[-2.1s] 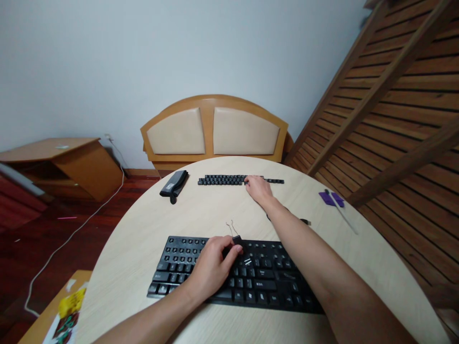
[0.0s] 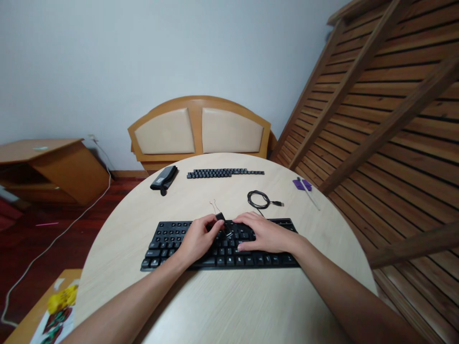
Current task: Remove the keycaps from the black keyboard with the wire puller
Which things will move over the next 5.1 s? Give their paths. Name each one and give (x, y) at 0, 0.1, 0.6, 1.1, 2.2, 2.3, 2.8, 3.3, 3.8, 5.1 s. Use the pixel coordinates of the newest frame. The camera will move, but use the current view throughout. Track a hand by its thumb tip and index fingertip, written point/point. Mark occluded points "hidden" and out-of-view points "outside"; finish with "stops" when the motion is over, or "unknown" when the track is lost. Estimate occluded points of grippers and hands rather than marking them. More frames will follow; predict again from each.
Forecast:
black binder clip with wire handles (keycap puller): (220, 218) (220, 218) (221, 218) (221, 219) (227, 225) (227, 225) (222, 218) stops
black keycap: hidden hidden hidden hidden hidden hidden hidden (229, 231) (228, 232) (240, 174)
left hand: (224, 221)/(224, 231) (223, 221)/(223, 231) (225, 221)/(224, 232) (224, 221)/(223, 231) (229, 230)/(230, 237) (228, 228)/(227, 237) (226, 222)/(226, 230) (224, 220)/(224, 228) stops
right hand: (239, 251)/(231, 223) (238, 251)/(231, 224) (234, 252)/(228, 227) (236, 238)/(232, 233) (235, 242)/(232, 236) (233, 243)/(231, 235) (231, 235)/(232, 235) (231, 238)/(229, 229) (228, 237)/(228, 233) (242, 177)/(239, 174)

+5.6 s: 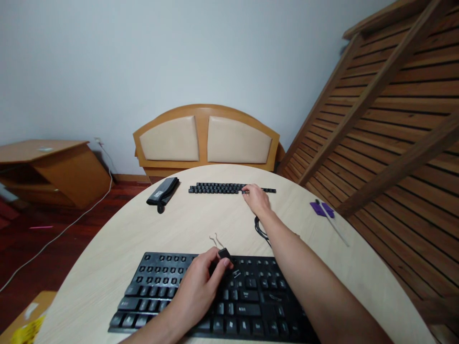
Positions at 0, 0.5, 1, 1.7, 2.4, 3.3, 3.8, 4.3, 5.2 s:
black binder clip with wire handles (keycap puller): (224, 254) (224, 254) (224, 254) (226, 252) (230, 260) (234, 268) (229, 264) (225, 263) (221, 254)
black keycap: hidden hidden hidden hidden hidden hidden hidden (239, 283) (252, 236)
left hand: (229, 257)/(231, 269) (229, 257)/(231, 268) (229, 257)/(231, 268) (231, 257)/(229, 270) (234, 269)/(230, 280) (239, 278)/(238, 274) (237, 273)/(238, 270) (236, 268)/(233, 263) (229, 257)/(232, 256)
right hand: (245, 194)/(242, 191) (244, 193)/(239, 190) (245, 195)/(243, 186) (254, 308)/(246, 262) (247, 322)/(234, 263) (246, 314)/(244, 282) (244, 297)/(242, 284) (242, 291)/(246, 288) (254, 239)/(251, 235)

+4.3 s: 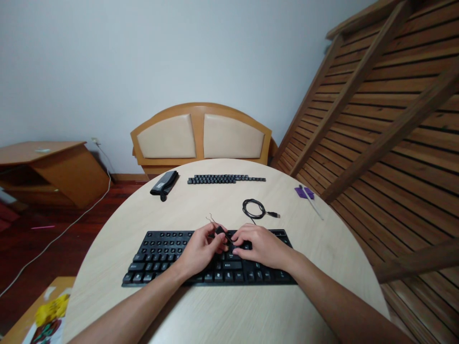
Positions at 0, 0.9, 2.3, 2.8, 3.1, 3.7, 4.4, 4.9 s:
black keycap: (232, 246) (242, 211) (239, 180) stops
left hand: (229, 233)/(227, 232) (223, 227)/(226, 228) (224, 228)/(228, 230) (225, 229)/(229, 232) (227, 230)/(229, 234) (226, 235)/(227, 240) (227, 237)/(229, 241) (233, 235)/(231, 242)
right hand: (234, 252)/(237, 250) (244, 214)/(242, 212) (239, 182)/(239, 180) (245, 187)/(243, 177) (246, 205)/(244, 195) (249, 233)/(245, 233) stops

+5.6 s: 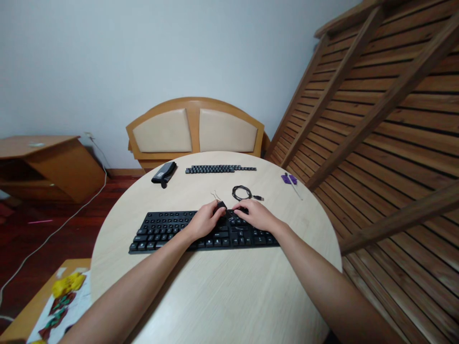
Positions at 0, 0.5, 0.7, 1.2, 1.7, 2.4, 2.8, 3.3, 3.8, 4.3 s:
black binder clip with wire handles (keycap puller): (222, 205) (222, 210) (222, 210) (222, 207) (221, 207) (224, 206) (226, 206) (229, 215) (228, 212) (223, 207)
left hand: (225, 207)/(225, 214) (226, 212)/(223, 219) (225, 212)/(224, 219) (226, 209)/(226, 214) (226, 210)/(226, 216) (228, 210)/(227, 217) (230, 211)/(228, 217) (231, 220)/(228, 224) (230, 216)/(229, 223) (228, 210)/(229, 220)
right hand: (235, 211)/(232, 211) (237, 212)/(233, 212) (237, 212)/(233, 212) (236, 211)/(234, 213) (238, 214)/(233, 215) (236, 227)/(233, 221) (233, 228)/(233, 221) (235, 228)/(234, 223) (234, 227)/(234, 223) (235, 225)/(232, 219)

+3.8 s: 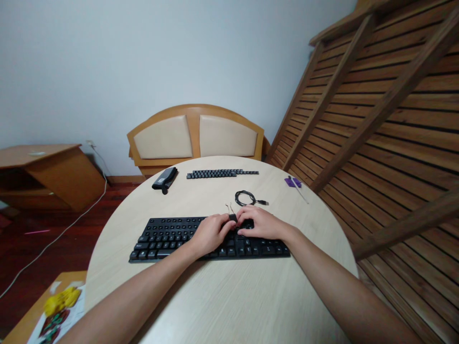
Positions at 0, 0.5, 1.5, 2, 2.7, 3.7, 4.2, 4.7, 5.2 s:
black binder clip with wire handles (keycap puller): (232, 218) (227, 212) (222, 210) (225, 211) stops
black keycap: hidden hidden (233, 222) (248, 186) (240, 174) stops
left hand: (235, 221)/(234, 229) (233, 216)/(234, 225) (229, 212)/(231, 220) (231, 214)/(233, 223) (231, 214)/(235, 225) (231, 214)/(235, 225) (232, 215)/(236, 225) (233, 217)/(234, 226) (230, 219)/(230, 227)
right hand: (239, 233)/(239, 229) (240, 232)/(237, 225) (236, 226)/(232, 223) (249, 188)/(246, 186) (242, 176)/(238, 174) (241, 175)/(238, 172) (245, 199)/(241, 190) (248, 254)/(236, 220) (239, 254)/(229, 223)

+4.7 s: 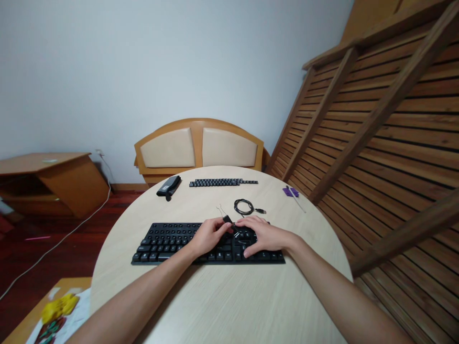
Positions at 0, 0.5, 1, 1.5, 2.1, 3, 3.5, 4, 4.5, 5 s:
left hand: (232, 222)/(233, 231) (229, 224)/(229, 233) (229, 223)/(230, 231) (230, 223)/(231, 231) (235, 231)/(235, 238) (233, 228)/(233, 236) (232, 226)/(232, 234) (230, 222)/(232, 230) stops
right hand: (246, 258)/(235, 226) (237, 258)/(229, 228) (236, 254)/(229, 231) (239, 241)/(237, 234) (240, 241)/(238, 235) (238, 240)/(236, 235) (237, 239)/(236, 235) (237, 237)/(236, 231) (236, 236)/(235, 232) (237, 227)/(234, 224)

